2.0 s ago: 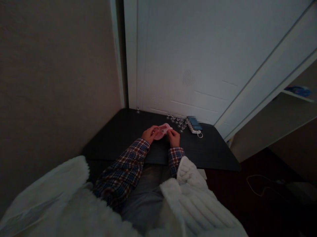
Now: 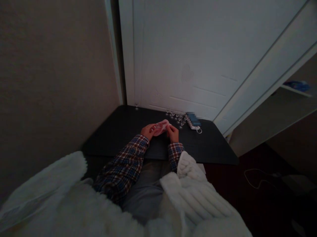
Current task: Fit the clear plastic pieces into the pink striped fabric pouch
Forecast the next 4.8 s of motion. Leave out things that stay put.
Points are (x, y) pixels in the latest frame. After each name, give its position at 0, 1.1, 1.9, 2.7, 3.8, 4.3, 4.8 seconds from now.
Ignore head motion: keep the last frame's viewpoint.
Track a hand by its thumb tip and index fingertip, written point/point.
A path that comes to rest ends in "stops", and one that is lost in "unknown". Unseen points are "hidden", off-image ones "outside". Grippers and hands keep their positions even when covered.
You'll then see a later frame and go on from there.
left hand: (159, 130)/(158, 126) (158, 130)/(158, 124) (160, 131)/(158, 127) (161, 130)/(158, 135) (158, 129)/(157, 127) (159, 129)/(155, 125) (155, 129)/(158, 126)

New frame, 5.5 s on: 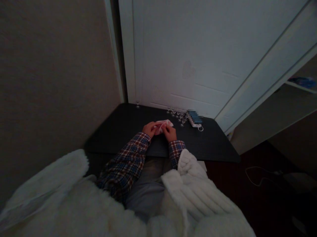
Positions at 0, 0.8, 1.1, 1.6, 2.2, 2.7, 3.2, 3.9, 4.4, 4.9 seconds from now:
pink striped fabric pouch: (162, 126) (163, 126) (163, 126) (162, 127) (160, 128) (160, 125) (161, 127) (162, 134) stops
left hand: (157, 128)/(161, 125) (157, 128)/(160, 126) (157, 129)/(160, 127) (157, 127)/(158, 126) (156, 125)/(156, 120) (157, 125)/(153, 121) (159, 126)/(155, 122) (163, 131)/(161, 128) (162, 130)/(162, 124) (160, 126)/(160, 129)
right hand: (163, 127)/(161, 129) (163, 127)/(162, 130) (162, 127)/(163, 132) (162, 127)/(162, 132) (164, 126)/(163, 130) (166, 125)/(167, 123) (160, 129)/(161, 125) (170, 123)/(165, 128) (169, 124)/(165, 128) (167, 125)/(164, 128)

